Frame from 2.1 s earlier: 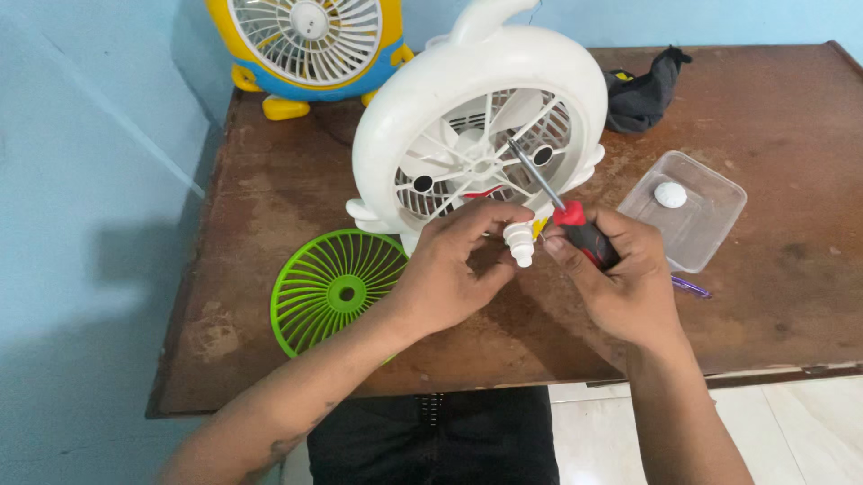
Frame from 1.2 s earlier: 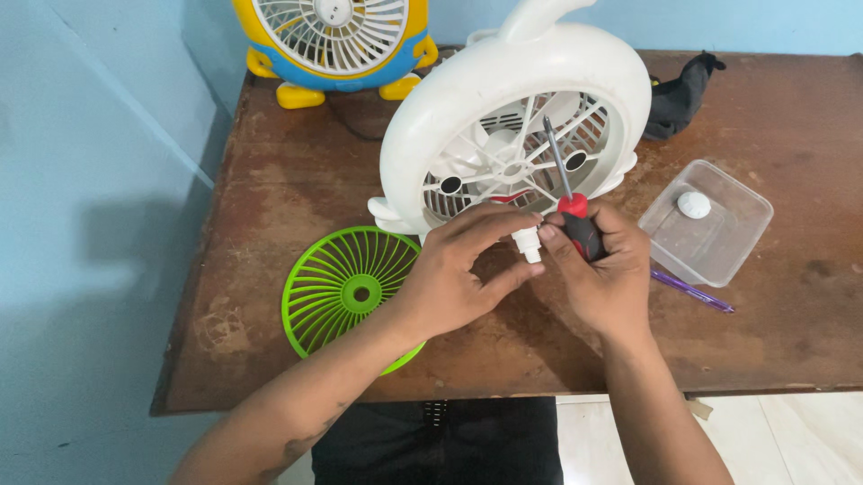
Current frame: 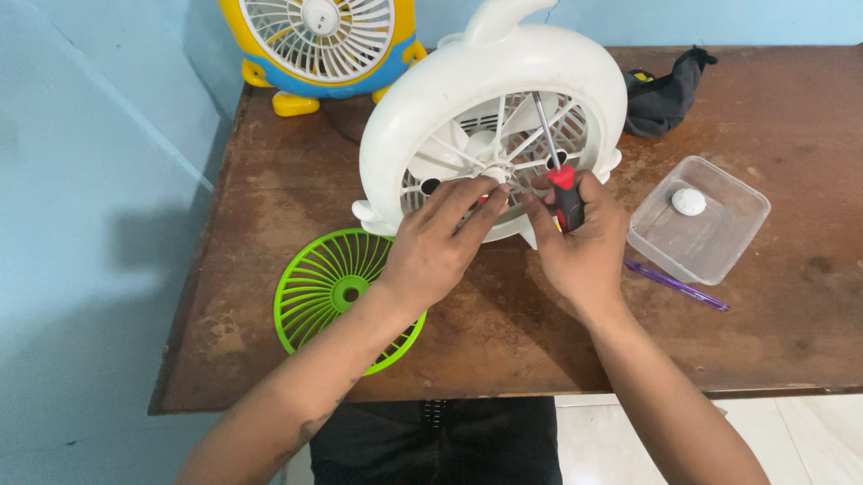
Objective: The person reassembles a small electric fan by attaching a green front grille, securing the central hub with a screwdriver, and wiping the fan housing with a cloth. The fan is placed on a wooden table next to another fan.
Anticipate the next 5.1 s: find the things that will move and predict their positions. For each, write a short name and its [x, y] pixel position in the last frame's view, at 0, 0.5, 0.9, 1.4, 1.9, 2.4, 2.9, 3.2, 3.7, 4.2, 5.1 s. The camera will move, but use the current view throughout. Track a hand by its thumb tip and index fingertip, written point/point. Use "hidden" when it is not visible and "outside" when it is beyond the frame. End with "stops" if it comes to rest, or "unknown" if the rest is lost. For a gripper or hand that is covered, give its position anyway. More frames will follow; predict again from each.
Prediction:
red and black screwdriver: [562, 178] [567, 182] [580, 155] [584, 148] [597, 152] [613, 205] [584, 248] [567, 255] [502, 302] [508, 305] [555, 289]
small metal screw: hidden hidden hidden hidden hidden hidden hidden [491, 278] [425, 257] [435, 253] [500, 212]
left hand: [479, 225]/[503, 189] [490, 218]/[505, 189] [490, 213]/[510, 185] [481, 209]/[503, 179] [489, 208]/[505, 174] [480, 203]/[499, 156] [498, 281]/[512, 255] [478, 283]/[480, 265] [416, 260]/[418, 242] [426, 258]/[425, 241] [477, 239]/[466, 194]
right hand: [529, 199]/[545, 188] [529, 195]/[542, 193] [524, 171]/[555, 188] [521, 168]/[548, 177] [531, 173]/[552, 182] [534, 218]/[553, 232] [512, 273]/[548, 279] [497, 282]/[522, 290] [499, 311]/[506, 305] [501, 315]/[512, 300] [556, 313]/[580, 300]

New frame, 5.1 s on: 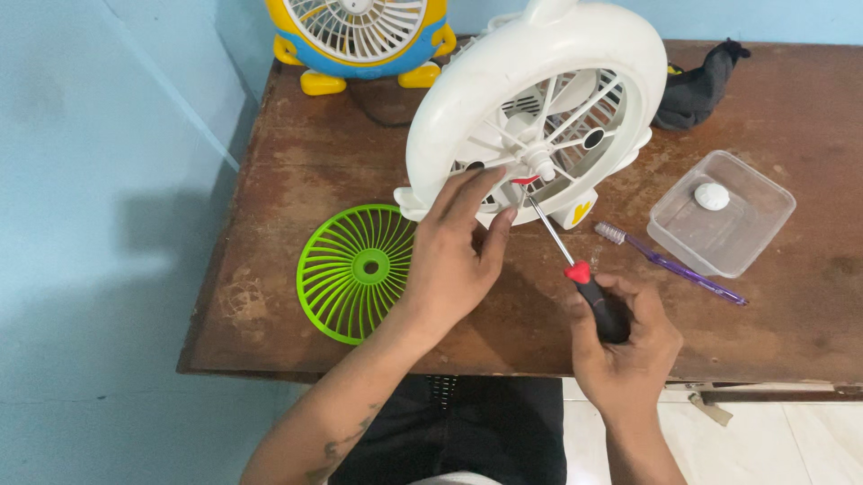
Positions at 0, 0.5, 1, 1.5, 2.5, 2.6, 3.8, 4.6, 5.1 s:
red and black screwdriver: [578, 272] [566, 253] [559, 248] [558, 245] [580, 226] [578, 227] [584, 219] [582, 225] [579, 232]
small metal screw: [527, 195] [528, 171] hidden hidden hidden hidden hidden hidden hidden
left hand: [507, 218]/[498, 175] [516, 192]/[512, 155] [519, 193]/[512, 158] [520, 196]/[512, 159] [536, 211]/[519, 159] [535, 215]/[518, 159] [528, 221]/[516, 160] [536, 226]/[521, 160] [540, 231]/[521, 160]
right hand: [579, 295]/[603, 283] [567, 283]/[585, 269] [559, 277]/[578, 256] [559, 276]/[578, 253] [586, 268]/[622, 249] [589, 269]/[626, 246] [616, 263]/[625, 229] [591, 272]/[644, 248] [596, 280]/[631, 257]

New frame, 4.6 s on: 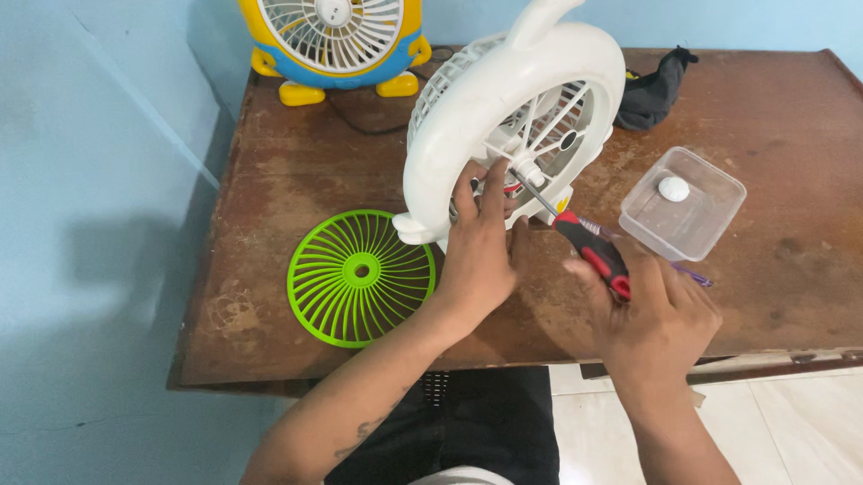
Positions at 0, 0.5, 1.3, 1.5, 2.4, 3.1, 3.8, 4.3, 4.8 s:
red and black screwdriver: [565, 221] [563, 227] [572, 221] [566, 230] [551, 239] [548, 241] [558, 221] [569, 216] [557, 233]
right hand: [576, 265]/[624, 240] [581, 272]/[612, 249] [588, 259]/[602, 241] [602, 243]/[598, 252] [550, 252]/[561, 238] [552, 244]/[554, 244] [570, 240]/[577, 221] [587, 255]/[580, 225] [561, 235]/[569, 238]

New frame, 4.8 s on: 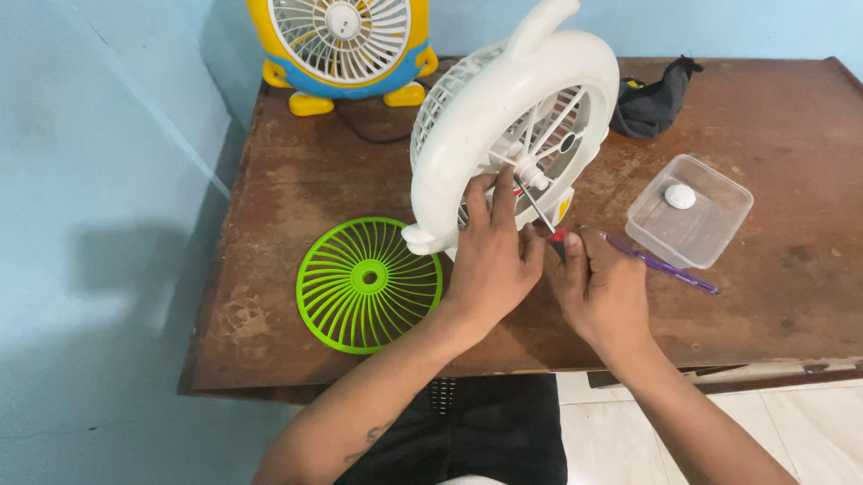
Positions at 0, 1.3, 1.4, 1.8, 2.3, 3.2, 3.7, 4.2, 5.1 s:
red and black screwdriver: [558, 237] [569, 234] [566, 238] [663, 263] [673, 225] [616, 211] [565, 183] stops
white plastic hub spindle: [534, 176] [532, 180] [529, 181] [503, 177] [503, 177] [503, 177] [508, 182] stops
left hand: [529, 233]/[504, 167] [518, 232]/[505, 171] [517, 218]/[506, 168] [481, 171]/[484, 162] [614, 289]/[619, 261] [494, 188]/[472, 151] [505, 201]/[513, 158] [505, 191]/[516, 155] [511, 192]/[517, 148]
right hand: [561, 239]/[570, 241] [575, 252]/[592, 241] [576, 252]/[583, 240] [628, 264]/[649, 283] [671, 240]/[663, 226] [566, 216]/[573, 208] [526, 183]/[527, 178] [524, 189]/[524, 182] [532, 178]/[530, 172]

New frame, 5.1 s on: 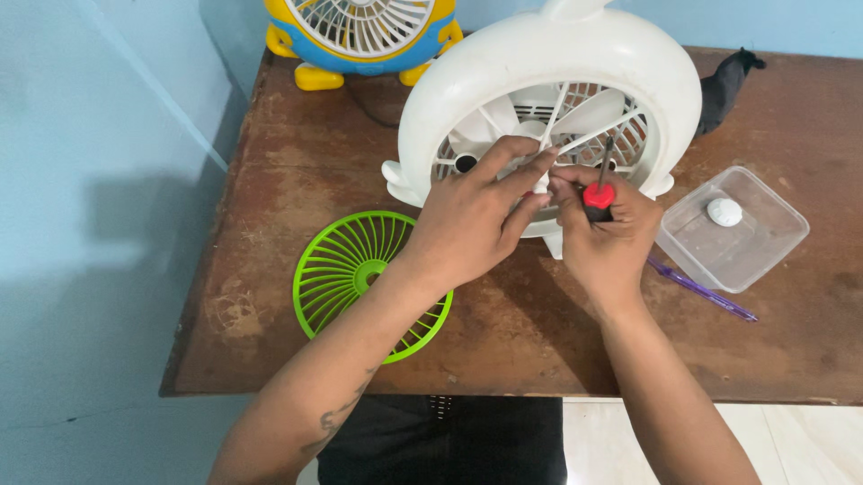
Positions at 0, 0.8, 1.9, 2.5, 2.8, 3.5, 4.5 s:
red and black screwdriver: [599, 195] [609, 238] [571, 263] [581, 258] [591, 252] [601, 242] [585, 252]
right hand: [564, 183]/[562, 176] [576, 230]/[609, 204] [575, 291]/[586, 258] [585, 281]/[607, 248] [589, 275]/[620, 253] [601, 273]/[629, 258] [578, 286]/[615, 262]

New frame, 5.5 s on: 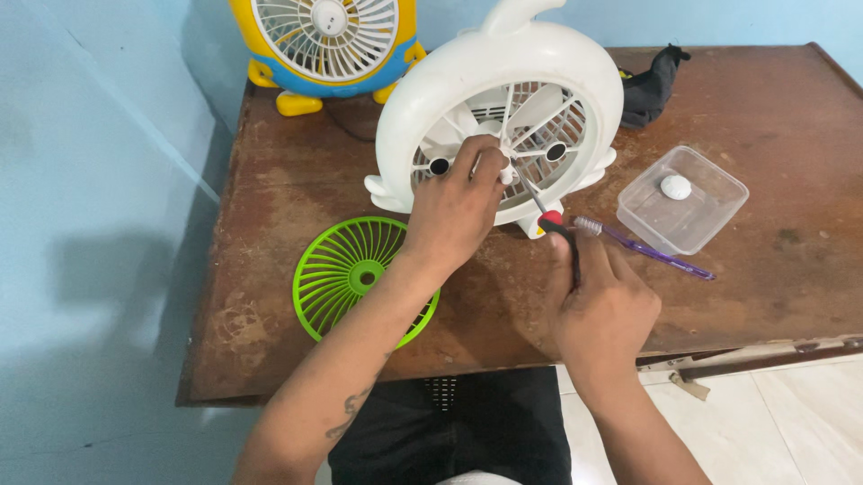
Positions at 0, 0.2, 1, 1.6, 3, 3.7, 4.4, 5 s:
red and black screwdriver: [550, 220] [550, 222] [548, 223] [552, 215] [563, 205] [557, 207] [563, 201] [557, 205]
left hand: [503, 187]/[496, 165] [502, 185]/[493, 166] [503, 187]/[495, 164] [495, 179]/[502, 146] [517, 182]/[505, 126] [514, 180]/[501, 119] stops
right hand: [556, 245]/[571, 233] [546, 246]/[575, 225] [543, 245]/[560, 226] [547, 231]/[565, 224] [565, 209]/[566, 212] [558, 208]/[557, 229] [565, 209]/[575, 204] [551, 213]/[558, 204]

